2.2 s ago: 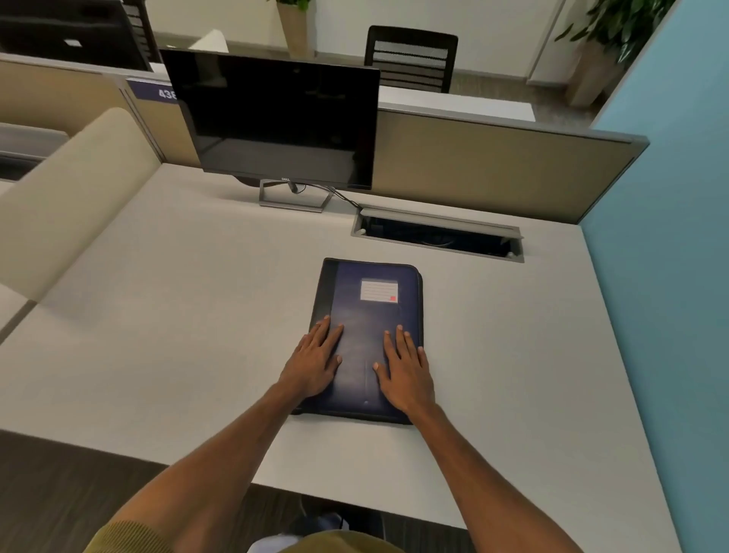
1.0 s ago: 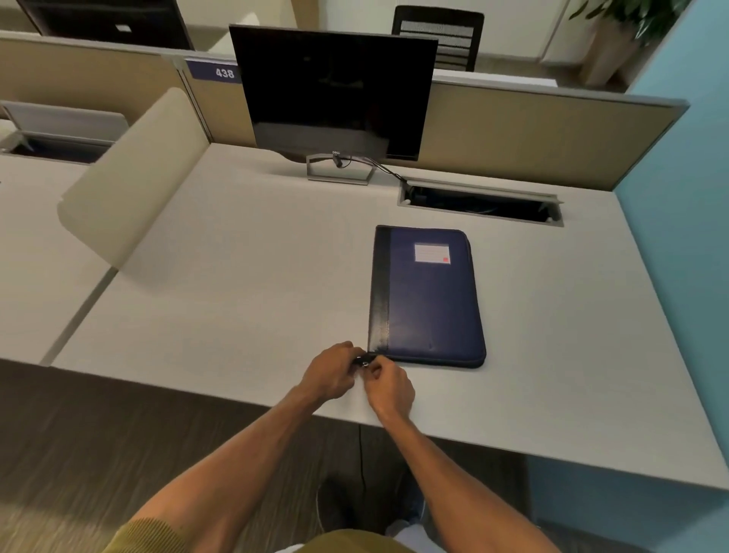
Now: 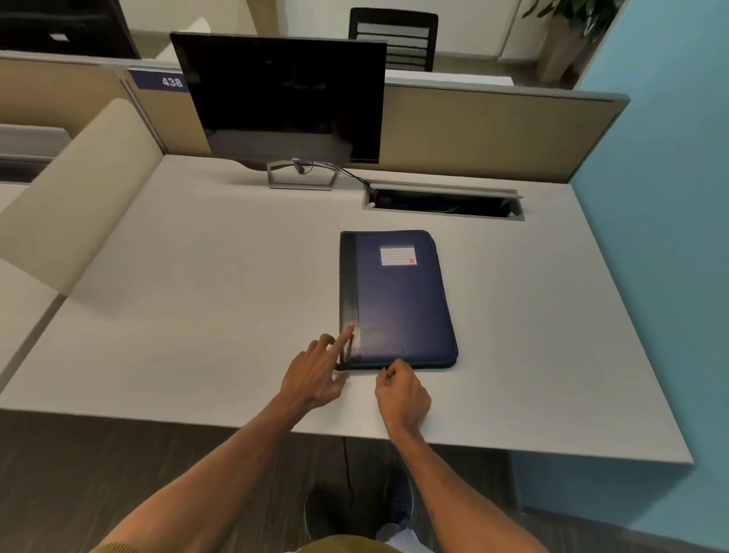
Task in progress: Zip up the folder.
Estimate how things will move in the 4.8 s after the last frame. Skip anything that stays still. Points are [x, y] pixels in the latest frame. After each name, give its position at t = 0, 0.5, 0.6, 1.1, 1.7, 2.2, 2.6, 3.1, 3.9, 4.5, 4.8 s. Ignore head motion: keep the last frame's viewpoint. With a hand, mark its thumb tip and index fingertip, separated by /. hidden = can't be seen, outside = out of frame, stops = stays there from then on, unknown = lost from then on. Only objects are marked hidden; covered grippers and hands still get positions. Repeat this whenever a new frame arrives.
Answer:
navy blue zip folder: [394, 299] [397, 296] [397, 296] [385, 300] [388, 299] [395, 298] [389, 297] [386, 298] [387, 287] [376, 289] [367, 296]
left hand: [347, 374]/[347, 325] [357, 369]/[361, 326] [352, 367]/[359, 326] [328, 366]/[338, 326] [419, 359]/[407, 365] [422, 356]/[418, 368] [416, 376]/[421, 336] [403, 380]/[419, 343] [400, 364]/[417, 323] [378, 366]/[403, 326] [380, 378]/[385, 341]
right hand: [382, 371]/[388, 375] [364, 376]/[368, 378] [374, 373]/[376, 381] [443, 377]/[441, 386] [444, 369]/[447, 370] [441, 366]/[447, 366] [442, 367]/[447, 366] [443, 346]/[448, 349] [444, 335]/[447, 339] [425, 325]/[435, 329] [407, 350]/[412, 352]

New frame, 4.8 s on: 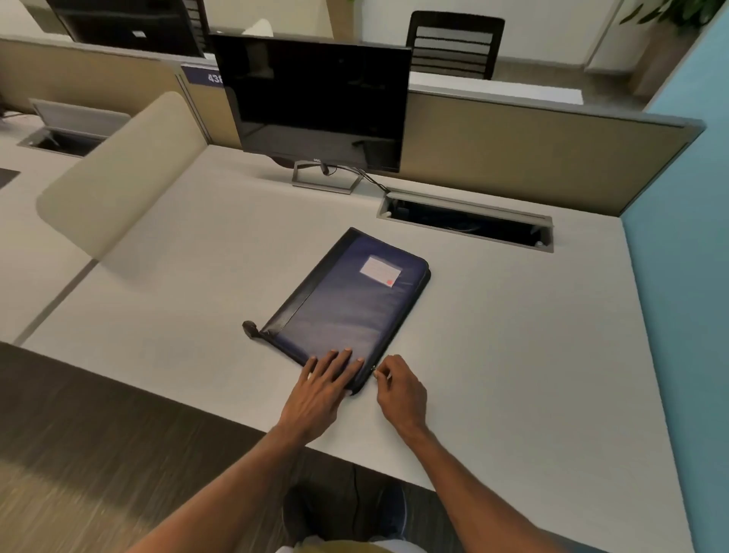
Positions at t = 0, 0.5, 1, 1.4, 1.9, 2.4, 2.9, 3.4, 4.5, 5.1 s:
left hand: [345, 394]/[357, 357] [307, 374]/[293, 379] [308, 375]/[306, 384] [310, 378]/[307, 384] [309, 379]/[308, 385] [301, 378]/[300, 386] [356, 336]/[349, 320] [407, 321]/[400, 290] [406, 278]/[412, 266] [390, 251]/[369, 236]
right hand: [379, 371]/[383, 374] [352, 377]/[355, 375] [339, 388]/[340, 390] [331, 397]/[335, 395] [371, 369]/[373, 368] [418, 323]/[421, 325] [416, 323]/[421, 325] [427, 318]/[431, 319] [440, 290]/[441, 289] [430, 274]/[429, 274]

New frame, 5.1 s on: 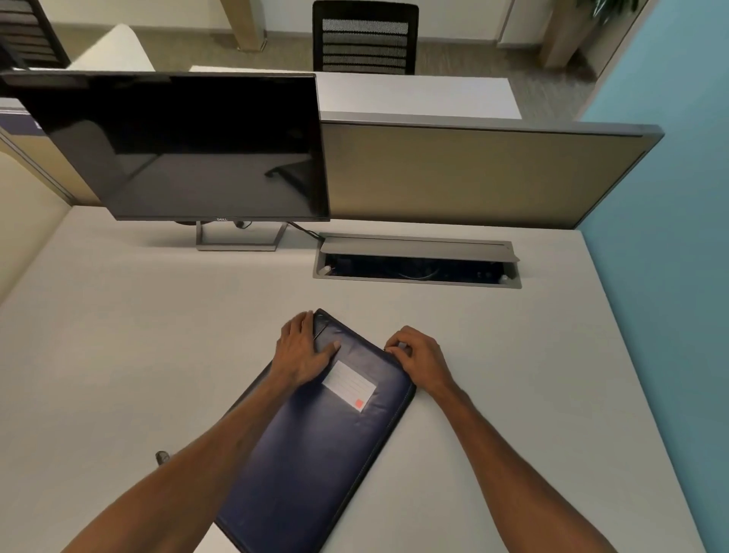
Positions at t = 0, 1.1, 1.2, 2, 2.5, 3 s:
navy blue zip folder: [305, 433] [302, 440] [304, 435] [306, 453] [331, 429] [338, 425]
left hand: [338, 338]/[309, 311] [331, 348]/[312, 319] [323, 351]/[304, 325] [277, 408]/[263, 383] [282, 424]/[270, 409] [288, 425]/[276, 407]
right hand: [392, 349]/[390, 351] [336, 311]/[336, 303] [352, 314]/[358, 312] [365, 461]/[386, 461] [384, 417]/[402, 395] [376, 424]/[399, 391]

